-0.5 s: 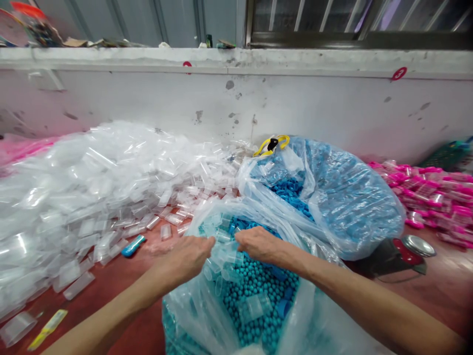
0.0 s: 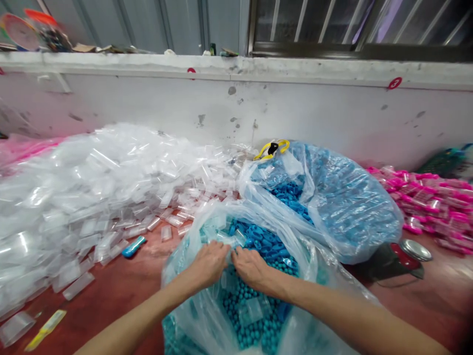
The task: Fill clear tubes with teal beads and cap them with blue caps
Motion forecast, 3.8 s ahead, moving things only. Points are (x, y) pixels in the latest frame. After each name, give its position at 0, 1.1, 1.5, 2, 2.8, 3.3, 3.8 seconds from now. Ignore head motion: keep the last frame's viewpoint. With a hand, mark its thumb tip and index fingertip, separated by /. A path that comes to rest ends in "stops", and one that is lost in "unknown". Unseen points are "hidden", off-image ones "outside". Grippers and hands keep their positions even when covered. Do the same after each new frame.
bunch of clear plastic tubes: (228, 247) (236, 242) (232, 239) (225, 245) (234, 240) (226, 247) (226, 247)
left hand: (224, 259)/(230, 250) (238, 253)/(242, 244) (228, 244)/(223, 229) (246, 329)/(247, 300) (225, 245)/(224, 223) outside (247, 346)/outside
right hand: (237, 263)/(235, 260) (249, 255)/(252, 263) (254, 242)/(251, 242) (262, 311)/(254, 302) (256, 263)/(247, 239) (311, 325)/(319, 333) (305, 314)/(300, 316)

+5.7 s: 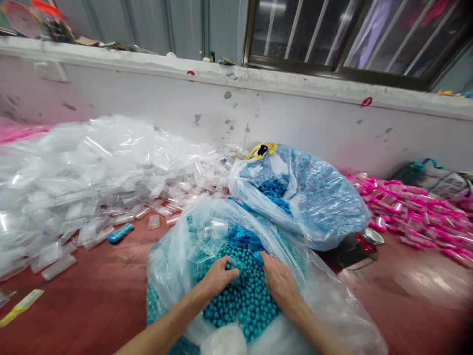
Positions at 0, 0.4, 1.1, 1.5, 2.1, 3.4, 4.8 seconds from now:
clear flat plastic tube: (234, 271) (236, 276) (236, 275) (236, 280) (237, 277) (92, 283) (92, 283)
blue plastic cap: (258, 257) (243, 265) (239, 265) (238, 271) (237, 266) (101, 268) (101, 268)
left hand: (240, 272)/(236, 271) (242, 270)/(238, 269) (246, 267)/(242, 257) (244, 278)/(243, 267) (241, 272)/(236, 256) (200, 275)/(211, 263) (246, 272)/(242, 265)
right hand: (266, 267)/(258, 256) (252, 264)/(243, 262) (247, 265)/(243, 272) (252, 270)/(245, 256) (232, 305)/(238, 257) (246, 276)/(241, 260) (254, 265)/(247, 254)

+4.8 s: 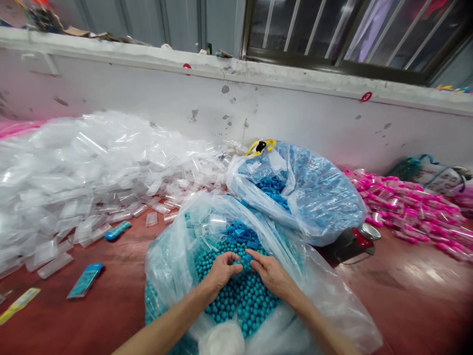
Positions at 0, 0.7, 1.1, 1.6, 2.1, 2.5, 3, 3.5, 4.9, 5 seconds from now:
clear flat plastic tube: (238, 265) (239, 274) (239, 272) (237, 273) (238, 281) (240, 279) (240, 283) (236, 281) (233, 285) (231, 287)
blue plastic cap: (248, 259) (244, 263) (241, 263) (239, 262) (244, 269) (244, 266) (243, 271) (239, 270) (233, 270) (230, 270)
left hand: (244, 268)/(241, 262) (247, 269)/(244, 256) (244, 264)/(242, 258) (241, 266)/(240, 258) (247, 271)/(243, 268) (248, 272)/(244, 262) (249, 275)/(247, 264) (245, 271)/(241, 265) (238, 271)/(241, 275) (232, 274)/(236, 274)
right hand: (252, 261)/(245, 251) (250, 264)/(241, 265) (249, 268)/(241, 264) (249, 264)/(253, 247) (250, 274)/(245, 265) (248, 266)/(248, 263) (247, 273)/(249, 273) (247, 268)/(243, 254) (228, 305)/(231, 259) (227, 310)/(228, 260)

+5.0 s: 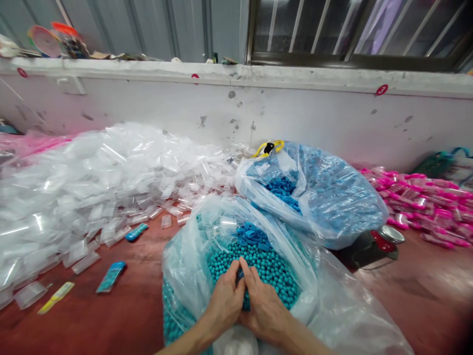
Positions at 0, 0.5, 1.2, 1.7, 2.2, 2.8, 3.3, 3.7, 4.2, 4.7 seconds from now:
clear flat plastic tube: (243, 289) (139, 286) stops
clear flat plastic tube: hidden hidden hidden hidden hidden (249, 271) (247, 274) (245, 277) (250, 290) (248, 272)
blue plastic cap: (241, 272) (144, 273) stops
blue plastic cap: hidden hidden hidden hidden hidden (255, 257) (251, 262) (246, 266) (252, 275) (249, 262)
left hand: (243, 276)/(247, 276) (211, 250)/(217, 239) (238, 242)/(241, 240) (238, 258)/(243, 255) (257, 271)/(257, 277) (251, 265)/(249, 264) (249, 264)/(247, 259) (246, 268)/(247, 257) (253, 278)/(252, 266) (249, 273)/(250, 259)
right hand: (239, 311)/(239, 261) (241, 250)/(236, 241) (263, 262)/(256, 260) (270, 258)/(267, 261) (277, 266)/(267, 262) (263, 260)/(256, 254) (256, 262)/(254, 269) (255, 270)/(251, 278) (261, 284)/(256, 272) (252, 280)/(248, 259)

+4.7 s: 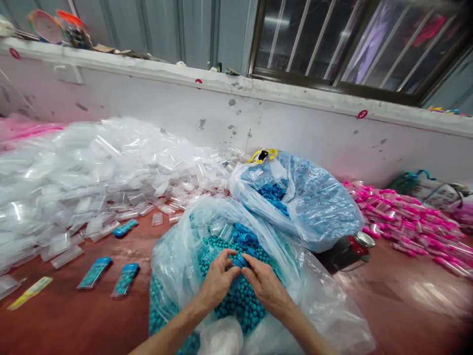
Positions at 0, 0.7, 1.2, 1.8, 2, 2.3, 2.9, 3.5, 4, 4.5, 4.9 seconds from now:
clear flat plastic tube: (237, 270) (239, 281) (240, 289) (237, 288) (238, 288) (225, 274) (110, 281) stops
blue plastic cap: (239, 260) (238, 265) (238, 273) (239, 272) (240, 273) (226, 264) (110, 270) stops
blue plastic cap: hidden hidden hidden hidden hidden hidden hidden hidden (260, 258) (258, 266) (256, 272)
left hand: (239, 269)/(240, 257) (242, 270)/(243, 262) (243, 273)/(243, 270) (243, 281)/(242, 268) (242, 280)/(243, 270) (227, 273)/(229, 258) (206, 261)/(219, 252) (234, 273)/(239, 267) (249, 275)/(248, 281) (249, 259)/(246, 264) (243, 273)/(241, 272)
right hand: (242, 276)/(238, 256) (233, 306)/(237, 258) (230, 308)/(235, 266) (233, 307)/(235, 265) (230, 308)/(237, 267) (225, 310)/(231, 258) (252, 255)/(246, 248) (259, 267)/(256, 266) (261, 264)/(258, 254) (266, 277)/(256, 268) (265, 272)/(261, 276)

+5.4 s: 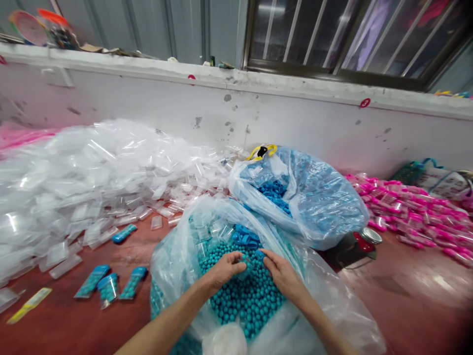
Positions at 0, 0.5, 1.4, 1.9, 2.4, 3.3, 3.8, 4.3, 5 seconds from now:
clear flat plastic tube: (242, 266) (246, 279) (247, 290) (236, 288) (238, 286) (154, 317) (90, 340) stops
blue plastic cap: (259, 255) (252, 270) (249, 280) (237, 275) (238, 271) (147, 312) (72, 347) stops
left hand: (251, 265)/(248, 266) (250, 278)/(251, 259) (247, 297)/(252, 270) (243, 280)/(241, 270) (244, 281)/(243, 262) (172, 262)/(174, 250) (212, 252)/(211, 250) (247, 275)/(249, 273) (245, 261)/(246, 259)
right hand: (262, 258)/(256, 252) (256, 269)/(246, 261) (255, 279)/(242, 274) (255, 276)/(252, 264) (235, 318)/(239, 262) (236, 305)/(229, 280) (269, 277)/(265, 268) (257, 270)/(251, 263) (261, 270)/(255, 268)

